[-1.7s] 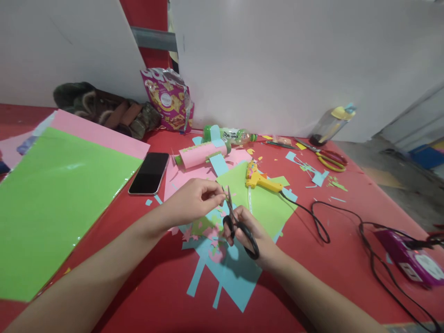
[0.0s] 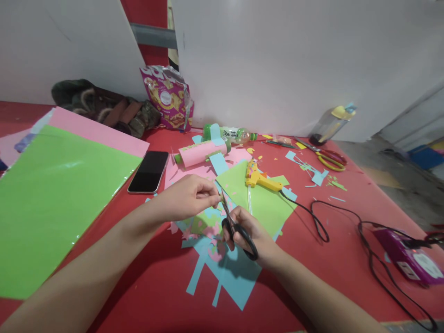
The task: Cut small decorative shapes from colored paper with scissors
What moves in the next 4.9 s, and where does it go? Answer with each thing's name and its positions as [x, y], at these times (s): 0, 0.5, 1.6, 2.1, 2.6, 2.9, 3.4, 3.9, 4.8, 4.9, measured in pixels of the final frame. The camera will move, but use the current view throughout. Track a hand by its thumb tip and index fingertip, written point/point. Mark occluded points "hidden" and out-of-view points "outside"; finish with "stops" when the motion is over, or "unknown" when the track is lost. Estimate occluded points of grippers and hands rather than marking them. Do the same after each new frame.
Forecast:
black-handled scissors: [232, 225] [232, 225] [231, 224] [234, 221] [251, 205] [253, 204] [253, 205] [238, 215] [236, 225] [236, 225]
small green paper piece: [222, 197] [221, 197] [222, 198] [225, 192] [236, 211] [237, 211] [237, 210] [223, 186] [225, 200] [225, 200]
left hand: [222, 199]/[212, 208] [222, 198]/[212, 208] [223, 201]/[208, 209] [224, 193]/[218, 204] [235, 212]/[228, 223] [234, 213]/[227, 223] [236, 211]/[229, 222] [221, 187]/[218, 199] [224, 202]/[215, 213] [224, 203]/[216, 214]
right hand: [236, 235]/[235, 225] [236, 236]/[235, 224] [235, 235]/[234, 224] [234, 228]/[236, 218] [235, 213]/[253, 205] [236, 212]/[255, 205] [236, 210]/[255, 203] [232, 226]/[240, 212] [248, 242]/[238, 225] [248, 241]/[238, 224]

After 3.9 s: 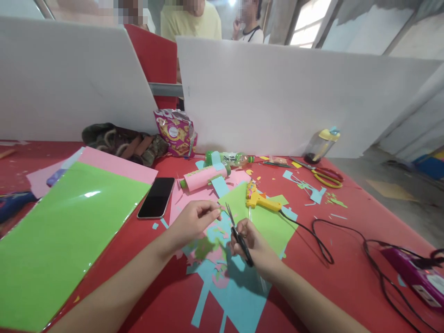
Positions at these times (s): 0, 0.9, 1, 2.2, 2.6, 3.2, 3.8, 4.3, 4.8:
black-handled scissors: [238, 237] [235, 246] [236, 246] [235, 245] [234, 244] stops
small green paper piece: [223, 209] [225, 223] [225, 223] [226, 225] [226, 224] [228, 223] [229, 222] [230, 223] [231, 226]
left hand: [221, 210]/[219, 221] [224, 225]/[217, 235] [224, 225]/[218, 236] [225, 227]/[220, 239] [225, 226]/[221, 238] [227, 225]/[224, 238] [231, 226]/[225, 238] [231, 227]/[230, 240] [229, 228]/[228, 242]
right hand: [232, 247]/[240, 234] [245, 261]/[238, 246] [245, 260]/[237, 245] [242, 254]/[237, 246] [239, 251]/[237, 246] [240, 247]/[237, 244] [240, 246]/[236, 243] [238, 247]/[235, 245] [236, 248]/[235, 246]

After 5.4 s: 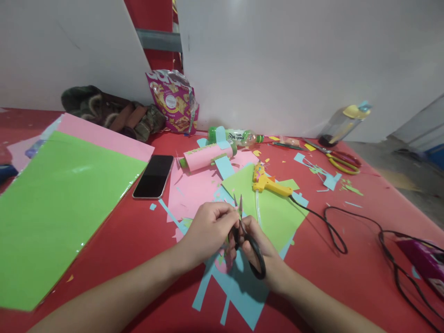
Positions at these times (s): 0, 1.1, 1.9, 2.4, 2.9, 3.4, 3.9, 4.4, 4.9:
black-handled scissors: [243, 233] [242, 234] [262, 218] [263, 217] [264, 217] stops
small green paper piece: [239, 212] [238, 212] [246, 231] [243, 227] stops
left hand: [238, 215]/[236, 232] [238, 213]/[237, 229] [242, 235]/[232, 245] [239, 223]/[233, 235] [241, 223]/[234, 238] [241, 223]/[233, 238] [240, 222]/[233, 235] stops
right hand: [247, 242]/[243, 238] [240, 244]/[242, 238] [244, 228]/[263, 219] [246, 224]/[265, 217] [246, 224]/[265, 217] [246, 223]/[265, 216] stops

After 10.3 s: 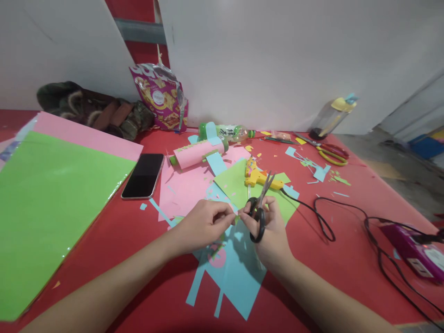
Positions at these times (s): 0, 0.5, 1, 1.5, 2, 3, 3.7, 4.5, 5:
black-handled scissors: [258, 206] [258, 207] [256, 207] [257, 208] [255, 207] [233, 229] stops
small green paper piece: [237, 218] [237, 218] [235, 219] [236, 218] [233, 218] [222, 204] [222, 204] [220, 204] [218, 203]
left hand: [234, 214]/[229, 228] [234, 215]/[228, 229] [234, 217]/[229, 231] [232, 217]/[231, 228] [230, 213]/[227, 224] [217, 201]/[213, 212] [217, 202]/[214, 213] [216, 202]/[210, 215] [214, 202]/[209, 214]
right hand: [241, 212]/[259, 207] [242, 212]/[260, 207] [238, 213]/[258, 208] [239, 213]/[259, 208] [238, 214]/[256, 209] [239, 243]/[236, 229] [241, 242]/[235, 231] [237, 242]/[235, 232] [236, 244]/[235, 234]

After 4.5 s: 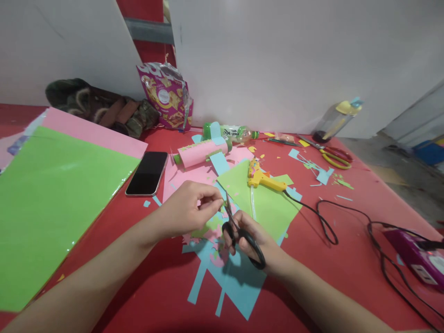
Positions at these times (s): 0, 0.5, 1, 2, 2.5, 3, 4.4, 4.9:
small green paper piece: [225, 203] [223, 202] [221, 202] [221, 203] [228, 203] [230, 202] [234, 208] [234, 208]
left hand: [221, 201]/[214, 214] [219, 202]/[213, 213] [217, 202]/[209, 215] [217, 203]/[209, 215] [225, 202]/[221, 215] [227, 201]/[220, 215] [231, 207]/[229, 226] [232, 207]/[228, 225]

